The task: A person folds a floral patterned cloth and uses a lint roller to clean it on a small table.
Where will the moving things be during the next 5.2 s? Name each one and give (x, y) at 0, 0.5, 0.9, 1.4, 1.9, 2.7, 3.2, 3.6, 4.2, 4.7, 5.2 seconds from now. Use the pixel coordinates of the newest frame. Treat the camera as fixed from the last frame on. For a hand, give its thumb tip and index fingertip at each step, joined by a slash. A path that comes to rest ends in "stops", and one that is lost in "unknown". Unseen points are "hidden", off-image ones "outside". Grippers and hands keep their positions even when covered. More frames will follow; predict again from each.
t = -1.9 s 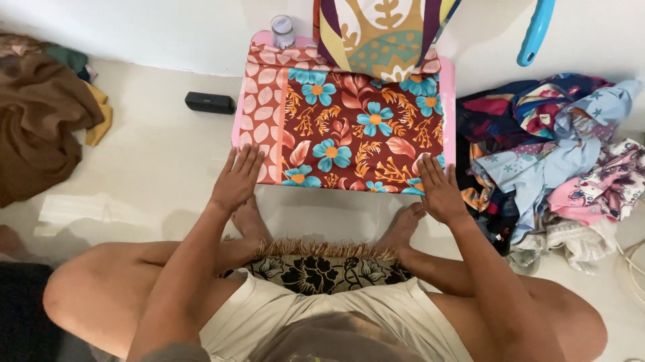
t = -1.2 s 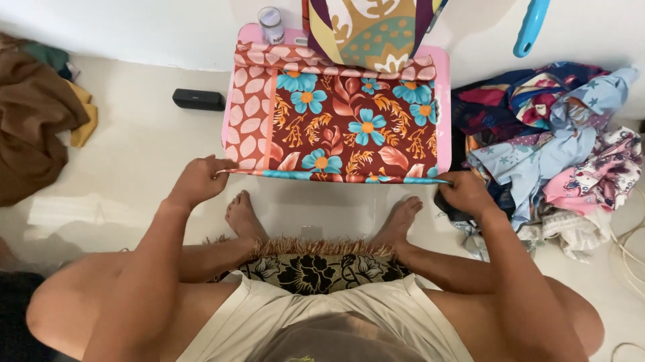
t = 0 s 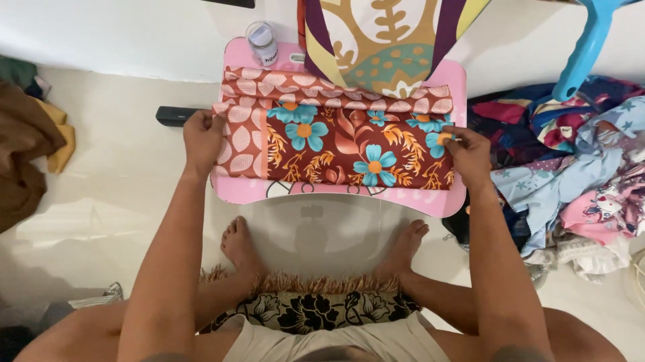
red floral patterned cloth: (335, 133) (335, 137) (330, 138) (331, 135) (330, 145) (335, 152) (334, 152) (335, 150) (330, 139) stops
left hand: (223, 116)/(224, 120) (223, 128)/(214, 121) (218, 154)/(199, 137) (219, 167)/(205, 144) (217, 170)/(201, 147) (236, 110)/(234, 97) (238, 116)/(236, 106) (238, 126)/(238, 112) (226, 126)/(223, 118) (225, 119)/(221, 119) (320, 156)/(317, 131)
right hand: (444, 144)/(444, 130) (441, 154)/(449, 135) (442, 171)/(456, 148) (442, 180)/(456, 156) (442, 182)/(453, 165) (434, 127)/(436, 117) (436, 136)/(441, 128) (437, 140)/(440, 130) (441, 140)/(442, 134) (442, 136)/(445, 133) (347, 154)/(353, 130)

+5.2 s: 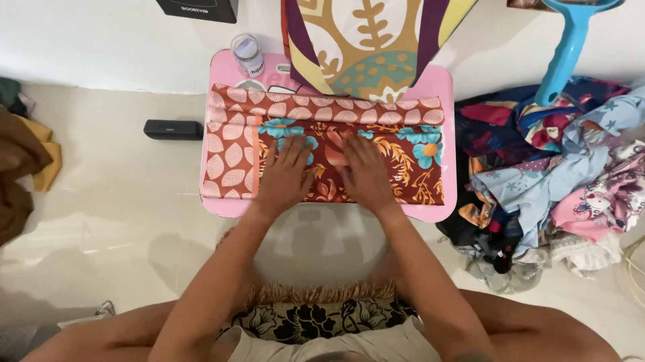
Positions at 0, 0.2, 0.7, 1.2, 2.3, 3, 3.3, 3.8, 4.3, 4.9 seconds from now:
blue lint roller: (574, 27) (574, 27) (574, 27) (574, 27) outside (301, 151) (224, 143) (371, 147) (347, 165) (246, 182)
left hand: (312, 166)/(308, 142) (317, 168)/(308, 140) (312, 169)/(301, 139) (250, 165)/(233, 139) (180, 114)/(149, 64) (159, 106)/(116, 66) (185, 139)/(163, 109) (200, 154)/(182, 121) (223, 153)/(199, 115) (230, 160)/(211, 134)
right hand: (340, 164)/(344, 140) (340, 169)/(350, 142) (394, 163)/(416, 140) (400, 160)/(420, 137) outside (320, 156)/(325, 139) (241, 153)/(247, 139) (393, 155)/(398, 141) (370, 171)/(378, 155) (271, 182)/(271, 171)

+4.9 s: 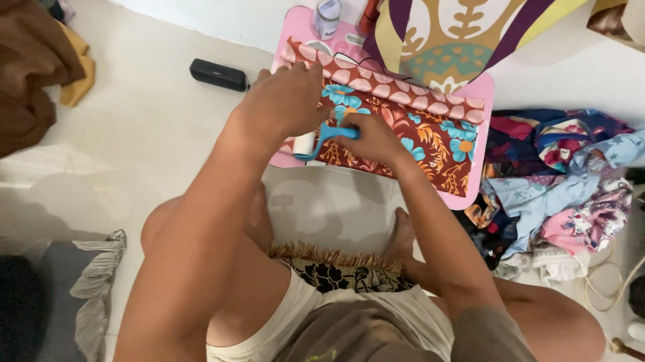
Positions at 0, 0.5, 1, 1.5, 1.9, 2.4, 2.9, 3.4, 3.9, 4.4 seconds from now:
blue lint roller: (321, 136) (475, 173) (457, 179) (454, 165) (427, 168) (416, 173) (390, 122) (357, 166) (338, 155) (329, 112)
left hand: (325, 109)/(309, 80) (343, 137)/(327, 109) (341, 132)/(327, 101) (337, 127)/(323, 89) (326, 115)/(311, 79) (323, 119)/(308, 79) (323, 125)/(312, 85) (322, 123)/(308, 85) (316, 118)/(303, 84) (318, 119)/(303, 84)
right hand: (342, 141)/(342, 131) (494, 184)/(499, 180) (467, 187)/(475, 191) (461, 176)/(467, 175) (435, 180)/(445, 170) (416, 185)/(428, 173) (390, 136)/(404, 127) (357, 181)/(368, 163) (334, 168)/(346, 151) (322, 123)/(336, 110)

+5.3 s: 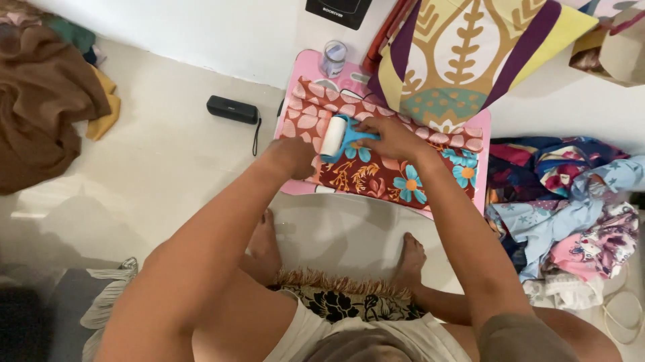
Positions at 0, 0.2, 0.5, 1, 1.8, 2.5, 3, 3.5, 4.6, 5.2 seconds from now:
blue lint roller: (347, 137) (392, 147) (476, 172) (357, 166) (455, 192) (354, 152) (472, 175) (405, 164) (306, 156) (309, 183)
left hand: (312, 170)/(305, 158) (297, 177)/(290, 169) (290, 171)/(283, 167) (300, 141)/(287, 128) (297, 180)/(290, 170) (306, 163)/(293, 152) (303, 151)/(291, 135) (306, 134)/(291, 117) (296, 126)/(278, 110) (293, 137)/(284, 131)
right hand: (362, 143)/(358, 132) (407, 154)/(404, 143) (493, 178)/(493, 171) (374, 175)/(371, 163) (473, 201)/(471, 190) (372, 159)/(371, 149) (492, 185)/(490, 175) (423, 173)/(421, 162) (302, 154)/(303, 159) (312, 196)/(311, 194)

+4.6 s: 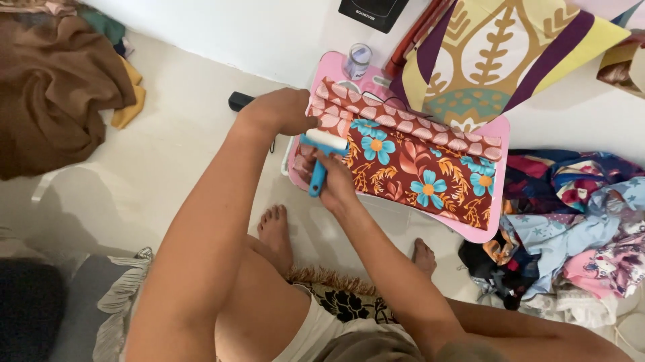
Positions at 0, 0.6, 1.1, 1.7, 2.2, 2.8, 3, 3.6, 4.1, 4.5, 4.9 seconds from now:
blue lint roller: (324, 153) (326, 180) (357, 136) (503, 181) (350, 167) (493, 211) (500, 204) (481, 181) (486, 213) (476, 181) (463, 215)
left hand: (318, 122)/(300, 106) (313, 133)/(303, 127) (305, 163)/(303, 156) (298, 158)/(292, 156) (297, 154)/(291, 150) (290, 163)/(292, 133) (288, 162)/(290, 132) (286, 165)/(282, 133) (334, 156)/(321, 135) (344, 155)/(334, 127) (335, 146)/(321, 117)
right hand: (321, 151)/(320, 155) (328, 192)/(327, 191) (373, 146)/(369, 132) (522, 189)/(518, 181) (367, 176)/(364, 163) (514, 221)/(510, 210) (522, 214)/(519, 204) (498, 190)/(496, 180) (497, 229)/(497, 216) (476, 193)/(480, 184) (464, 226)/(467, 216)

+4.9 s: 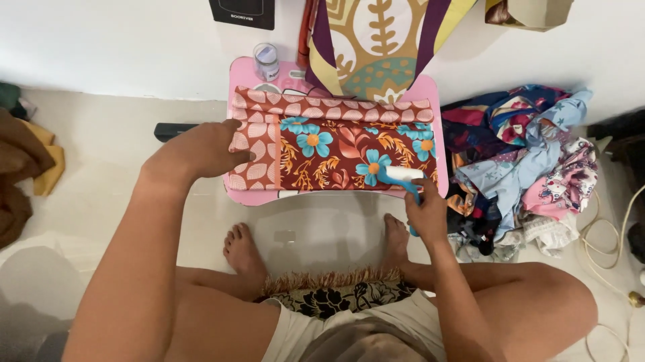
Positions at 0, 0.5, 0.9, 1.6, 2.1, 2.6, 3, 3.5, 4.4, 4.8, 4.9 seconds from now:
blue lint roller: (406, 184) (375, 147) (353, 172) (318, 148) (284, 167) (263, 185) (251, 130) (310, 159) (296, 134) (392, 128) (422, 133)
left hand: (252, 155)/(234, 129) (248, 160)/(235, 132) (247, 152)/(232, 130) (211, 137)/(195, 117) (215, 138)/(200, 119) (215, 140)/(199, 120) (229, 148)/(217, 139) (250, 184)/(252, 181) (255, 166)/(253, 154) (259, 156)/(254, 149) (259, 156)/(254, 150)
right hand: (409, 194)/(410, 183) (375, 161)/(380, 150) (353, 183)/(355, 172) (316, 158)/(319, 148) (280, 176)/(285, 164) (255, 190)/(265, 180) (263, 141)/(262, 126) (326, 162)/(318, 154) (313, 136)/(304, 126) (406, 133)/(400, 120) (435, 136)/(430, 125)

